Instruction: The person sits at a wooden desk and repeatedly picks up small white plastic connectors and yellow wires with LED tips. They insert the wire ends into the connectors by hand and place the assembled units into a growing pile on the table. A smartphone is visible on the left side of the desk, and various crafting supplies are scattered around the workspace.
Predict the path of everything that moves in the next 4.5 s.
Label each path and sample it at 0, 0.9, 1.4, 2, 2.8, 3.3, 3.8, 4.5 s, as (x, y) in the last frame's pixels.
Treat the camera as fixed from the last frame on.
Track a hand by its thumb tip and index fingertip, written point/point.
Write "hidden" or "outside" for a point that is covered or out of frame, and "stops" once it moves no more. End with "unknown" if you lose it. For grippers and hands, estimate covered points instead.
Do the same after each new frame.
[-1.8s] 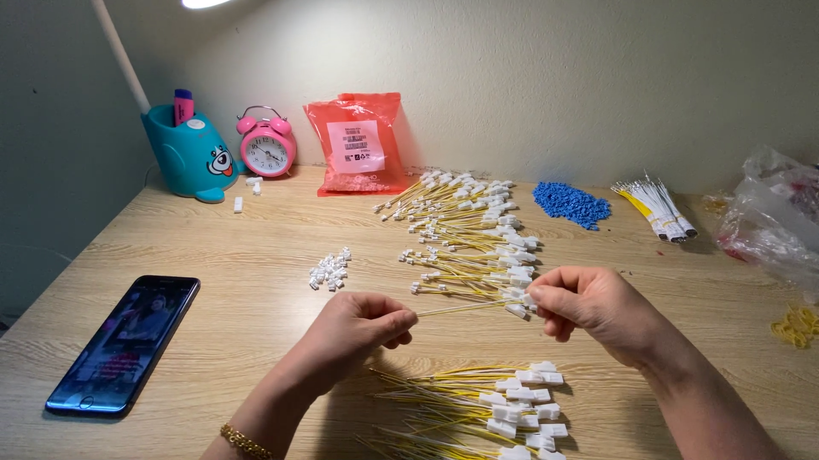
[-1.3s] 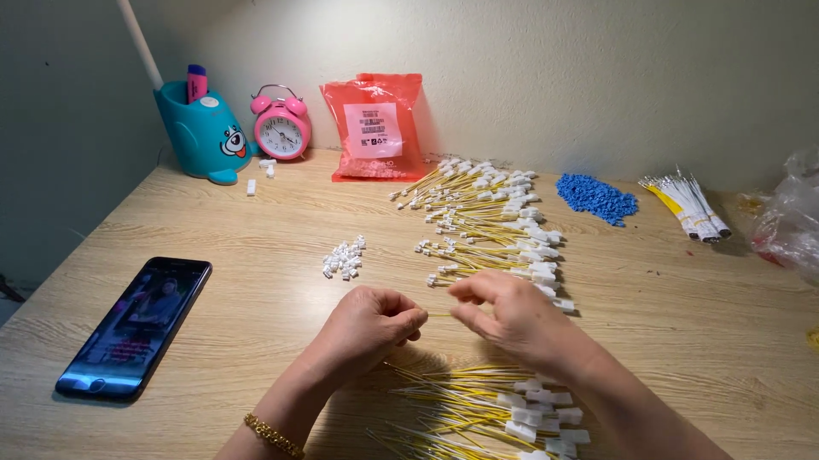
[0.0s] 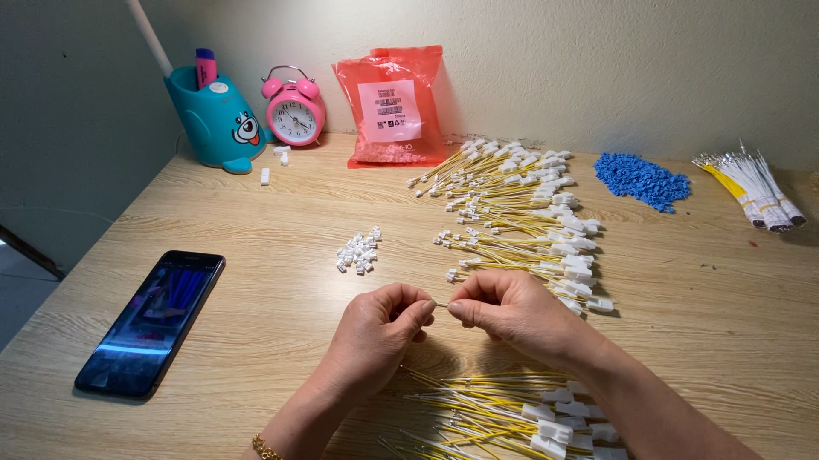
left hand: (430, 306)/(433, 315) (435, 308)/(437, 315) (433, 300)/(436, 311) (432, 308)/(436, 309) (428, 300)/(437, 312) (431, 307)/(436, 319) (338, 277)/(355, 263) (372, 289)/(370, 270)

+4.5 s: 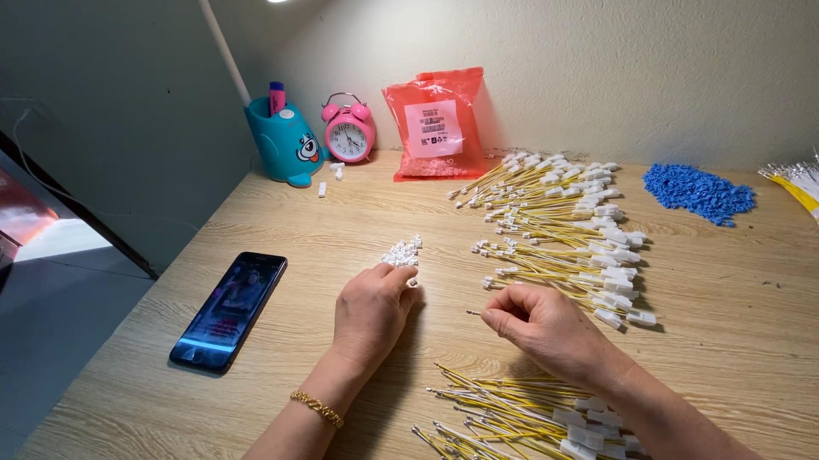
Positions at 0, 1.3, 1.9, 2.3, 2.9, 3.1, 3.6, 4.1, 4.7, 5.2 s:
yellow and white wire pair with white plug: (476, 313) (485, 317) (486, 319) (485, 320) (484, 323) (484, 321) (501, 287) (554, 301) (554, 301) hidden
yellow and white wire pair with white plug: hidden hidden hidden hidden hidden hidden hidden (552, 381) (560, 380) (568, 344)
small white connector: (412, 281) (473, 314) (475, 317) (475, 317) (476, 323) (479, 320) (489, 286) (489, 285) (489, 285) hidden
left hand: (415, 292)/(413, 275) (469, 308)/(477, 309) (472, 312)/(481, 311) (470, 313)/(480, 312) (474, 317)/(484, 317) (476, 315)/(483, 316) (471, 304)/(475, 288) (499, 347)/(500, 338) (521, 394)/(517, 392) (541, 341)/(521, 291)
right hand: (486, 316)/(490, 326) (490, 318)/(495, 327) (495, 320)/(499, 332) (494, 322)/(500, 332) (492, 323)/(502, 337) (491, 322)/(498, 337) (501, 295)/(500, 301) (618, 382)/(600, 367) (617, 406)/(608, 384) (630, 361)/(617, 334)

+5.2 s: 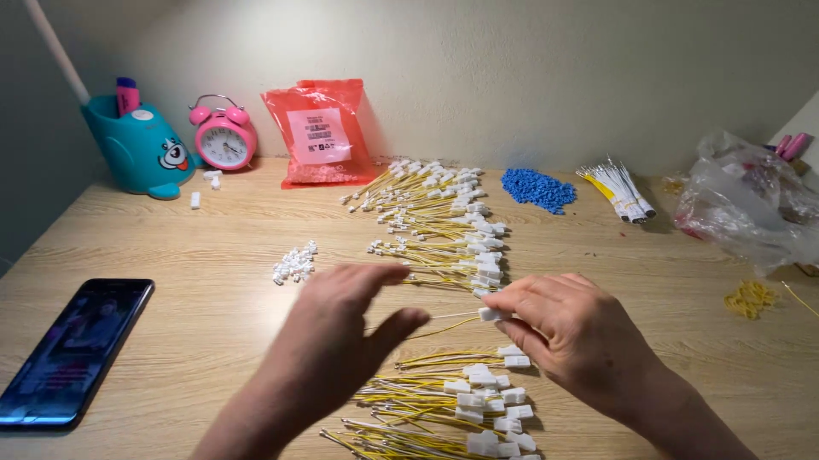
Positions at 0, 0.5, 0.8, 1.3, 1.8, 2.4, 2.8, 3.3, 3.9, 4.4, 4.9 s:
yellow and white wire pair with white plug: (450, 319) (431, 310) (420, 321) (391, 305) (392, 309) (391, 304) (390, 308) (388, 306) (392, 310) stops
left hand: (426, 318)/(407, 277) (379, 321)/(375, 339) (381, 319)/(379, 332) (363, 287)/(373, 301) (376, 308)/(379, 319) (374, 308)/(381, 303) (377, 312)/(382, 312) (376, 304)/(379, 313) (382, 308)/(382, 315) (295, 284)/(306, 273) (296, 298)/(305, 283)
right hand: (497, 323)/(485, 302) (495, 307)/(485, 294) (442, 327)/(438, 301) (402, 305)/(401, 315) (400, 312)/(401, 323) (399, 305)/(401, 312) (397, 308)/(399, 316) (395, 308)/(395, 314) (398, 311)/(402, 321) stops

